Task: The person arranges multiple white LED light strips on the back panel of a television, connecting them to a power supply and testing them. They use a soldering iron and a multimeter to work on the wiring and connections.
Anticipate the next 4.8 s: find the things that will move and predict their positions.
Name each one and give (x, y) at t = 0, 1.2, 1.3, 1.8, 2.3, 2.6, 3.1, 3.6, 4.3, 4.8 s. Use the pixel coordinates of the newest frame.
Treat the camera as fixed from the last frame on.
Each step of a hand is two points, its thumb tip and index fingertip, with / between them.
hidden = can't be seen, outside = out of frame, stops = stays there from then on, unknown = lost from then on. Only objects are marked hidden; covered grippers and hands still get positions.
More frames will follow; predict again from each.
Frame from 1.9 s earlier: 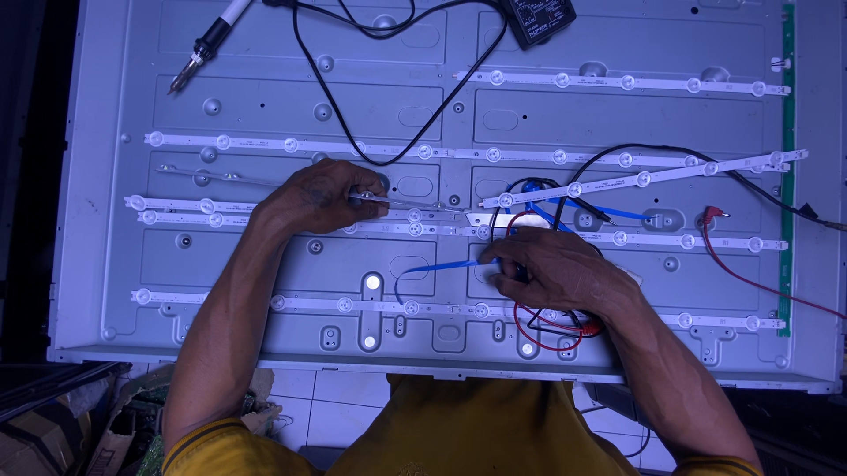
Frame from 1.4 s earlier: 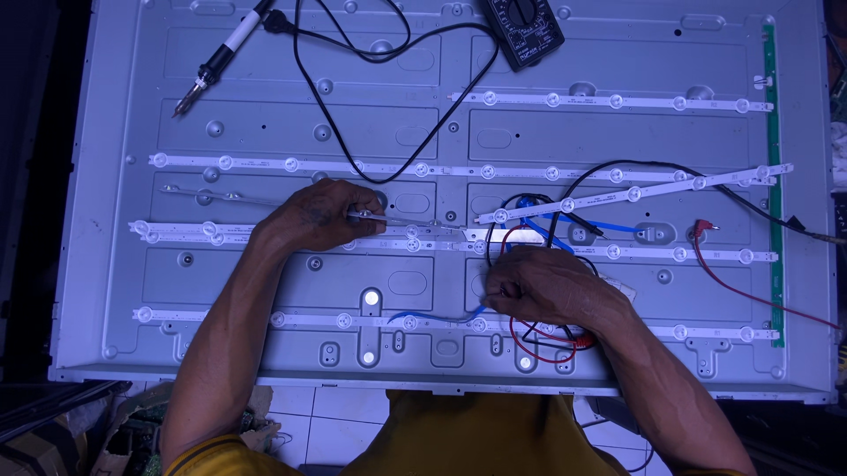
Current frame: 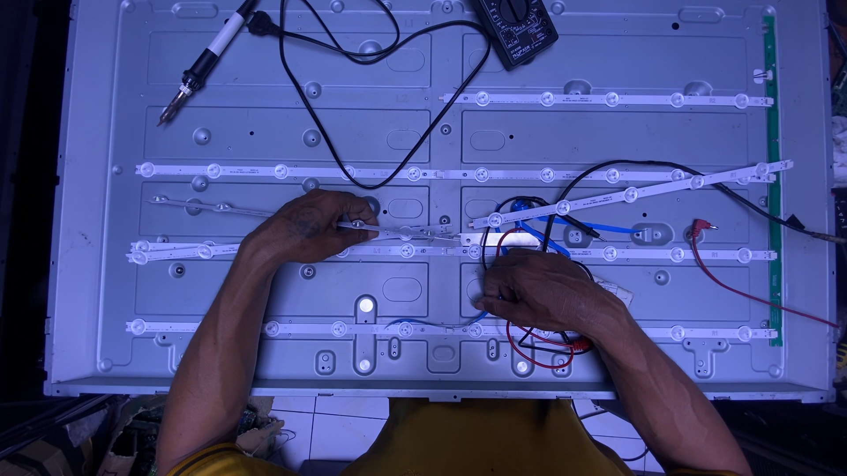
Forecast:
white LED strip: (288, 246) (289, 242) (286, 242) (277, 230) (273, 230) (286, 233) stops
white LED strip: (630, 194) (630, 194) (630, 194) (630, 194) (630, 194) (630, 194) (633, 223) (633, 238) (624, 227) (627, 230)
blue tape backing ribbon: (484, 312) (484, 313) (481, 314) (484, 310) (486, 303) (497, 290) stops
right hand: (486, 304)/(495, 304) (482, 304)/(488, 302) (482, 303)/(489, 301) (488, 301)/(491, 297) (494, 298)/(503, 294) (500, 263)/(496, 240) (522, 241)/(529, 235) (512, 256)/(507, 239) (509, 251)/(508, 230) (502, 253)/(513, 227)

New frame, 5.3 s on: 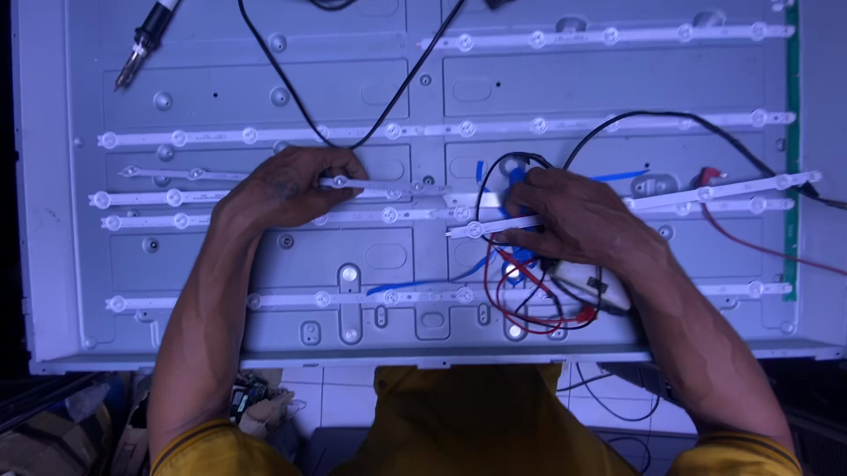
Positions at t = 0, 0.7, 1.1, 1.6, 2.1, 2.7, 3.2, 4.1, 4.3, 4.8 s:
white LED strip: (631, 205) (631, 209) (642, 183) (616, 217) (660, 183) (625, 143) (624, 146) (620, 147) (610, 145) (714, 133)
white LED tester box with red and black leads: (589, 283) (606, 286) (603, 278) (603, 278) (628, 291) (610, 289) stops
left hand: (351, 194)/(362, 182) (342, 188)/(347, 175) (339, 184)/(347, 180) (338, 186)/(345, 178) (342, 192)/(353, 182) (326, 193)/(343, 181) (332, 196)/(350, 184) (337, 197)/(353, 178) (323, 200)/(354, 180) (333, 196)/(356, 181)
right hand: (503, 240)/(514, 218) (508, 225)/(500, 209) (546, 180)/(551, 172) (530, 208)/(544, 209) (552, 166)/(559, 119) (516, 164)/(513, 149) (530, 171)/(518, 153) (523, 163)/(515, 149) (525, 172)/(508, 144) (614, 109)/(641, 103)

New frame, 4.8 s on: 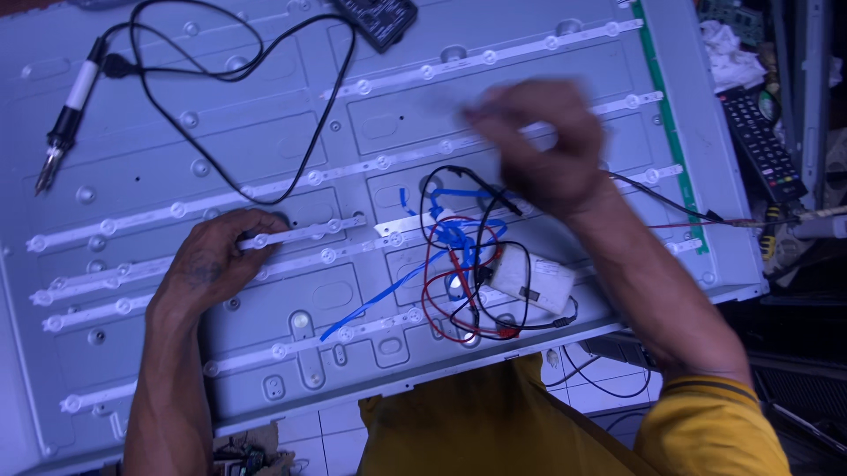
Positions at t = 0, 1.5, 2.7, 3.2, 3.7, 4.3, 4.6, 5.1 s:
white LED strip: (562, 126) (510, 131) (502, 144) (510, 148) (509, 149) (510, 141) stops
right hand: (471, 124)/(485, 116) (572, 128)/(594, 105) (422, 178)/(406, 166) (428, 184)/(408, 164) (433, 182)/(419, 170) (435, 155)/(420, 142) (433, 164)/(411, 157) (434, 172)/(417, 166)

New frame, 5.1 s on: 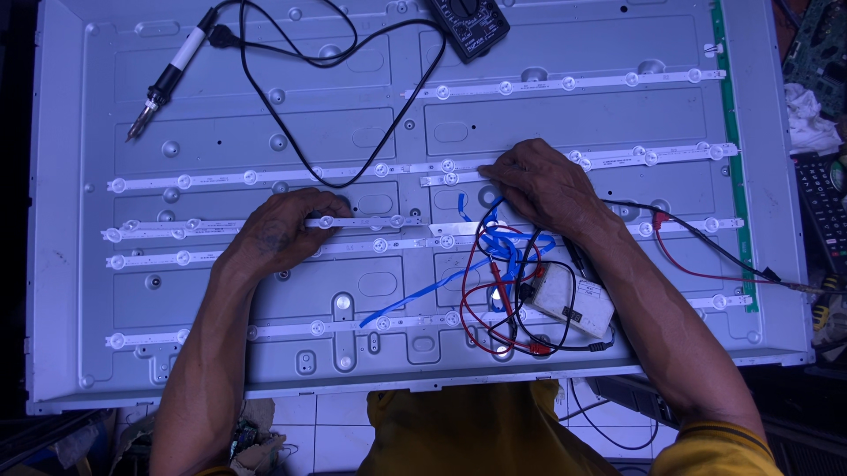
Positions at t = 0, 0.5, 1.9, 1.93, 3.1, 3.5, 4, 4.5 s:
white LED tester box with red and black leads: (574, 300) (574, 300) (574, 300) (574, 300) (574, 300) (574, 300) (556, 297) (554, 298)
right hand: (501, 184)/(486, 175) (501, 185)/(485, 174) (497, 189)/(483, 177) (496, 189)/(483, 177) (490, 185)/(484, 178) (470, 188)/(466, 175) stops

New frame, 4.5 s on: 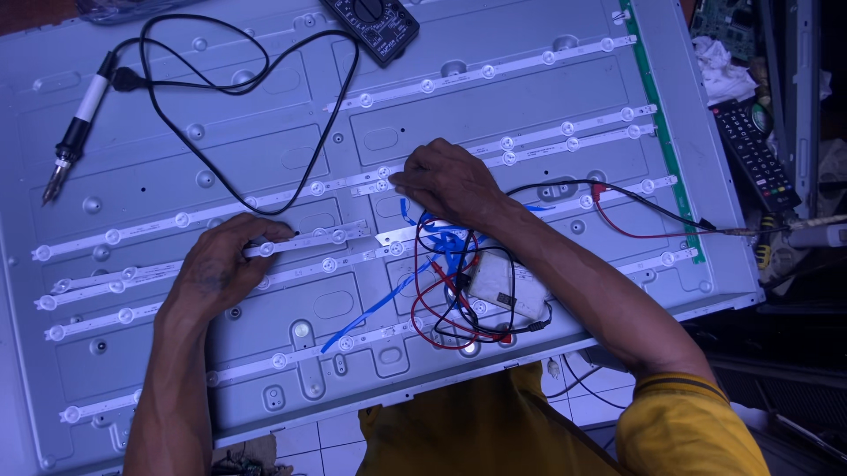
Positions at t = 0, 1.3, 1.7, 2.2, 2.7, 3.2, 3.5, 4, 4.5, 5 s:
white LED strip: (212, 258) (214, 257) (213, 257) (201, 249) (185, 241) (179, 244) (183, 241) (177, 239) (173, 245) (195, 198)
left hand: (270, 257)/(290, 234) (272, 256)/(290, 233) (271, 254)/(290, 233) (286, 245)/(286, 224) (279, 222)/(272, 212) (266, 213)/(257, 217) (269, 213)/(258, 217) (262, 210)/(253, 213) (230, 235)/(253, 224) (247, 181)/(265, 158)

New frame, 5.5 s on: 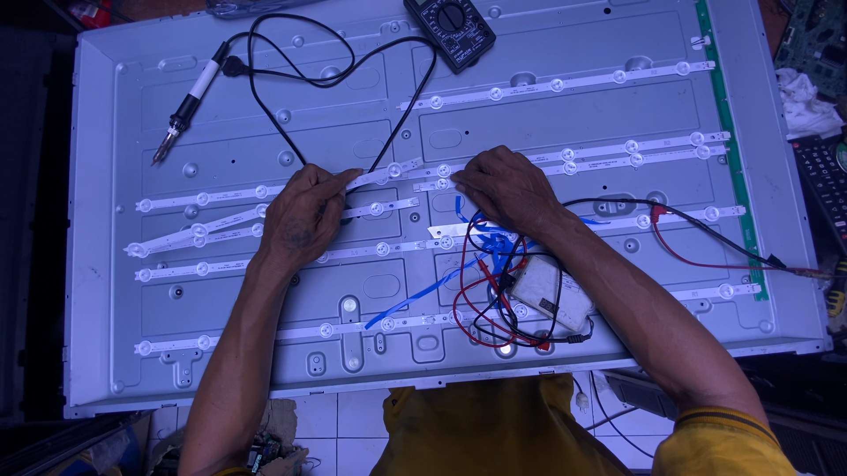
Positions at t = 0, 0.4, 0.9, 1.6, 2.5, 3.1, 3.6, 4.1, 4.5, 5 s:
white LED strip: (275, 208) (276, 225) (312, 260) (534, 217) (566, 194) (569, 196) (568, 196) (572, 197) (562, 179) (554, 159)
left hand: (335, 192)/(360, 174) (357, 201)/(375, 182) (440, 244)/(447, 228) (445, 244)/(437, 226) (368, 216)/(373, 202) (368, 214)/(371, 202) (368, 212)/(372, 201) (373, 218)/(378, 208) (373, 225)/(376, 206) (367, 214)/(371, 205)
right hand: (462, 188)/(456, 179) (466, 183)/(456, 173) (449, 241)/(417, 186) (475, 243)/(458, 218) (524, 205)/(516, 185) (526, 209)/(516, 192) (525, 210)/(515, 191) (517, 209)/(510, 195) (507, 196)/(500, 185) (500, 175)/(493, 161)

